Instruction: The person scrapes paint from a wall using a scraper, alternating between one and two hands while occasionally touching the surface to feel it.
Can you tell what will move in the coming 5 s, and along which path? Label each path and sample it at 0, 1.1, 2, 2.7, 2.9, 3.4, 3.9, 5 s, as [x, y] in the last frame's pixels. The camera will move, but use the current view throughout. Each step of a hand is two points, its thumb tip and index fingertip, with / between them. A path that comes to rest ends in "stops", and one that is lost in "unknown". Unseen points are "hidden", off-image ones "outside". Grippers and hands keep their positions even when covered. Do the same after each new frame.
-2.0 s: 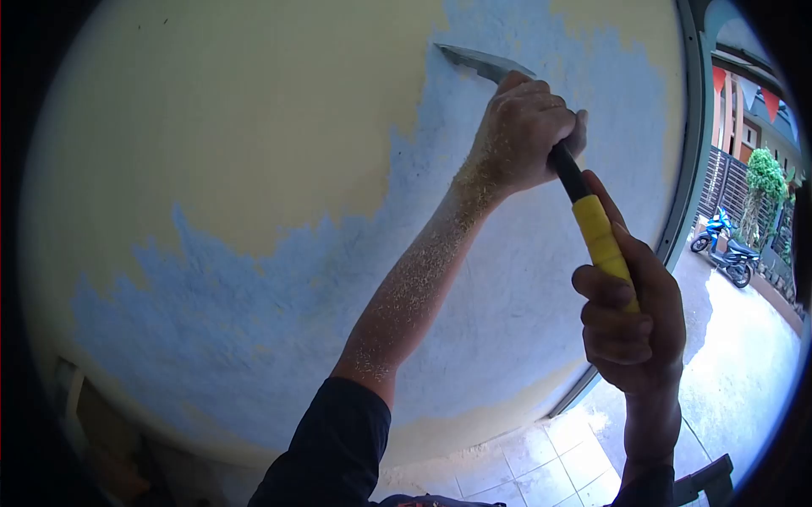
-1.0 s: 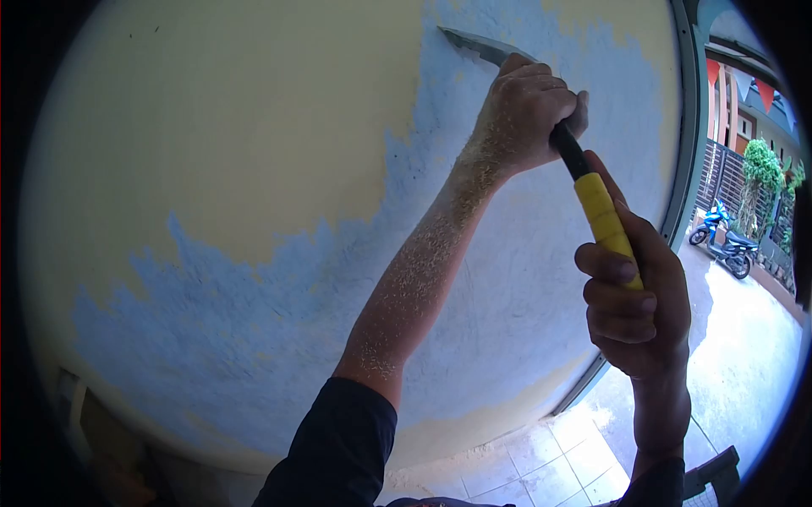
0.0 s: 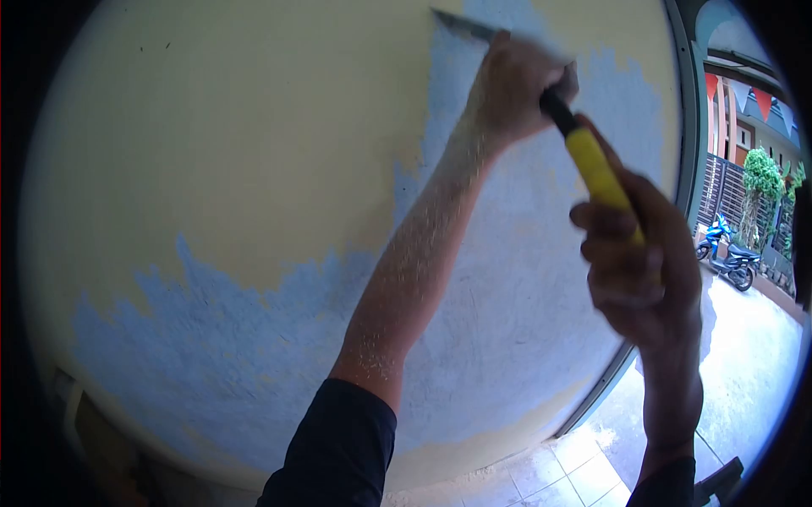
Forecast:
paint scraper with black and yellow handle: [553, 105] [570, 91] [572, 45] [588, 34] [600, 73] [590, 28] [602, 60] [575, 422]
left hand: [574, 70]/[542, 88] [578, 56]/[559, 75] [588, 19]/[566, 36] [594, 5]/[570, 23] [602, 41]/[585, 62] [599, 6]/[574, 20] [603, 27]/[586, 43] [460, 483]/[450, 459]
right hand: [627, 169]/[577, 133] [643, 147]/[593, 113] [645, 97]/[591, 70] [661, 73]/[639, 76] [670, 115]/[651, 118] [657, 76]/[641, 79] [670, 95]/[647, 94] [569, 468]/[565, 454]

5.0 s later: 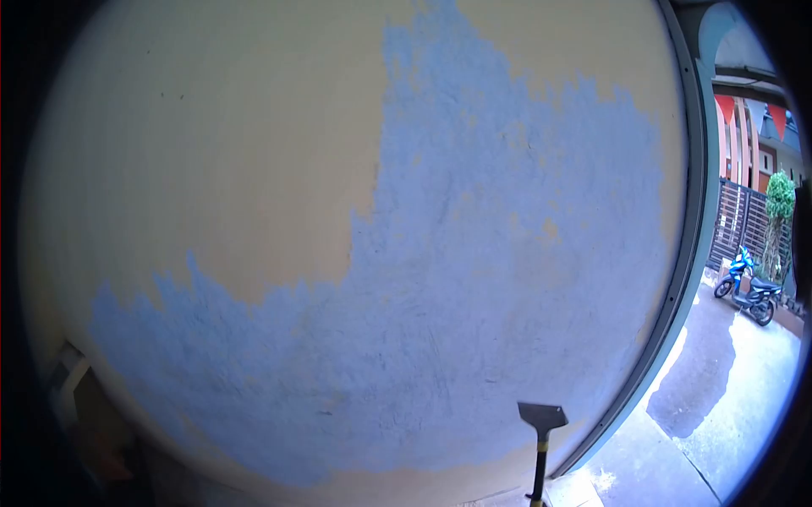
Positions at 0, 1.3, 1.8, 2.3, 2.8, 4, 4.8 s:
paint scraper with black and yellow handle: [540, 466] hidden [153, 434] [137, 459] [212, 446] [213, 452] [270, 460]

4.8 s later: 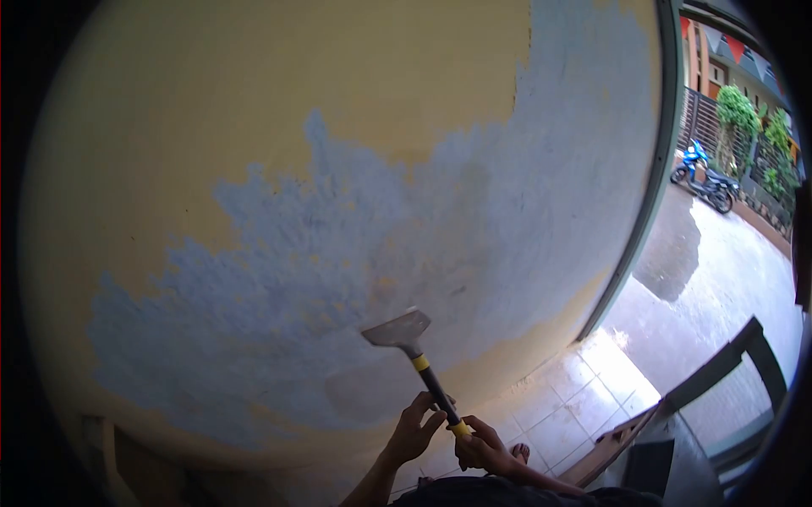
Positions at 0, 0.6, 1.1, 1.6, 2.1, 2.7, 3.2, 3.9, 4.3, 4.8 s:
paint scraper with black and yellow handle: [430, 380] [519, 277] [526, 236] [546, 229] [522, 229] [521, 220] [561, 213] [554, 264] [511, 253] [507, 238]
left hand: [440, 408]/[444, 404] [454, 324]/[437, 315] [413, 314]/[366, 285] [420, 293]/[361, 259] unknown
right hand: [464, 438]/[448, 429] [567, 336]/[535, 319] [568, 296]/[539, 281] [585, 291]/[566, 265] [573, 283]/[552, 259] [584, 269]/[557, 256] [610, 284]/[575, 256] [586, 304]/[569, 296] [560, 304]/[542, 277] [555, 291]/[537, 269]

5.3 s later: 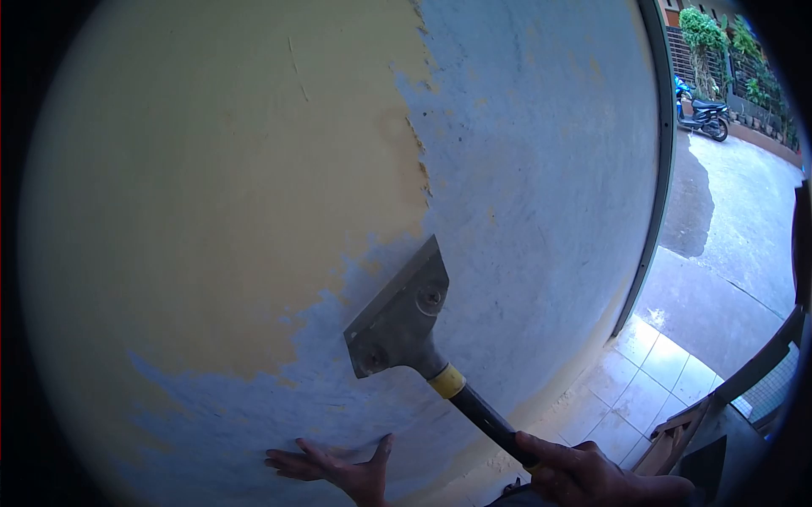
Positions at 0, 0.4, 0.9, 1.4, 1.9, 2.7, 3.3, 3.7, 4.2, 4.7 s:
paint scraper with black and yellow handle: [473, 407] [474, 400] [467, 401] [474, 401] [466, 397] [467, 407] [484, 398] [464, 379] [575, 411] [534, 354]
right hand: [544, 474]/[522, 432] [556, 468]/[526, 427] [557, 472]/[529, 426] [564, 467]/[531, 422] [556, 464]/[523, 419] [547, 469]/[515, 420] [557, 465]/[527, 419] [544, 454]/[514, 399] [603, 500]/[584, 475] [600, 419]/[543, 436]

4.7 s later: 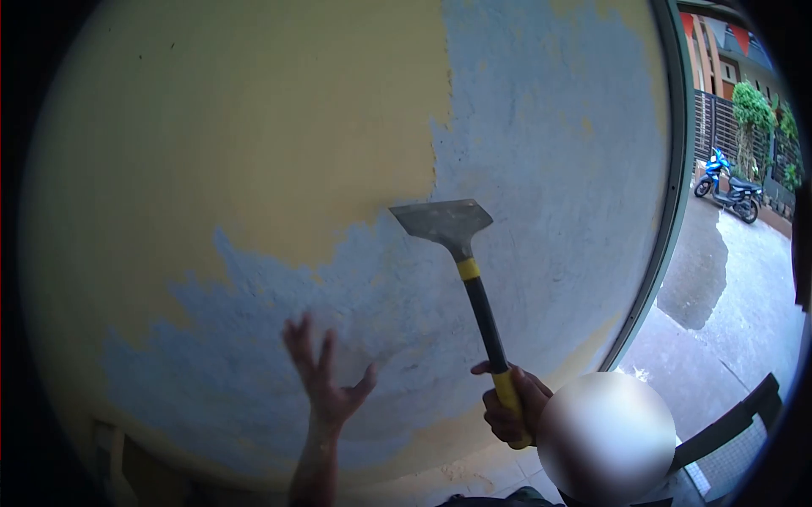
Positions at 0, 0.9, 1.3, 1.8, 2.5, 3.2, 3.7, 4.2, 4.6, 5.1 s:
paint scraper with black and yellow handle: [478, 300] [524, 281] [517, 262] [534, 286] [540, 257] [549, 240] [544, 256] [547, 201] [553, 217] [563, 201]
left hand: [371, 361]/[326, 329] [537, 248]/[508, 263] [531, 217]/[508, 238] [547, 244]/[524, 264] [552, 221]/[528, 238] [556, 200]/[533, 221] [561, 205]/[536, 225] [560, 167]/[536, 188] [563, 166]/[540, 190] [573, 164]/[549, 184]
right hand: [518, 366]/[475, 369] [571, 330]/[533, 321] [567, 309]/[525, 302] [581, 327]/[542, 319] [585, 305]/[545, 300] [597, 288]/[554, 282] [590, 294]/[549, 285] [599, 258]/[554, 251] [601, 257]/[558, 249] [613, 251]/[571, 241]

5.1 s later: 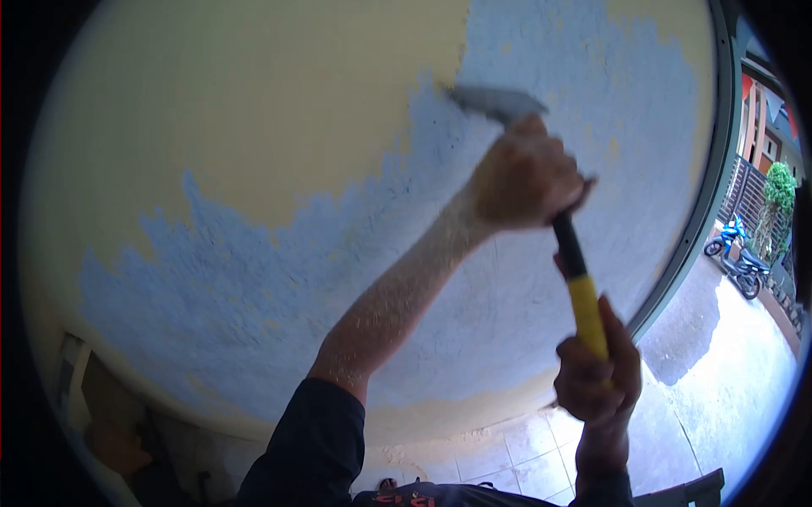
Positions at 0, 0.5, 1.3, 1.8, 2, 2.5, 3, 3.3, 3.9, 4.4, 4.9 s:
paint scraper with black and yellow handle: [562, 227] [560, 249] [573, 175] [581, 196] [591, 153] [592, 149] [601, 139] [600, 130] [609, 86] [632, 174] [494, 404]
left hand: [586, 188]/[552, 203] [588, 190]/[554, 208] [598, 140]/[563, 159] [610, 141]/[576, 158] [610, 118]/[576, 140] [612, 105]/[577, 123] [624, 89]/[590, 112] [621, 82]/[588, 103] [623, 54]/[588, 71] [643, 151]/[624, 140] [350, 502]/[348, 493]
right hand: [602, 304]/[558, 276] [599, 307]/[555, 280] [618, 263]/[571, 231] [633, 264]/[584, 231] [645, 240]/[595, 205] [643, 226]/[595, 200] [663, 217]/[606, 181] [660, 203]/[612, 164] [674, 169]/[634, 135] [659, 276]/[615, 237] [504, 451]/[498, 430]

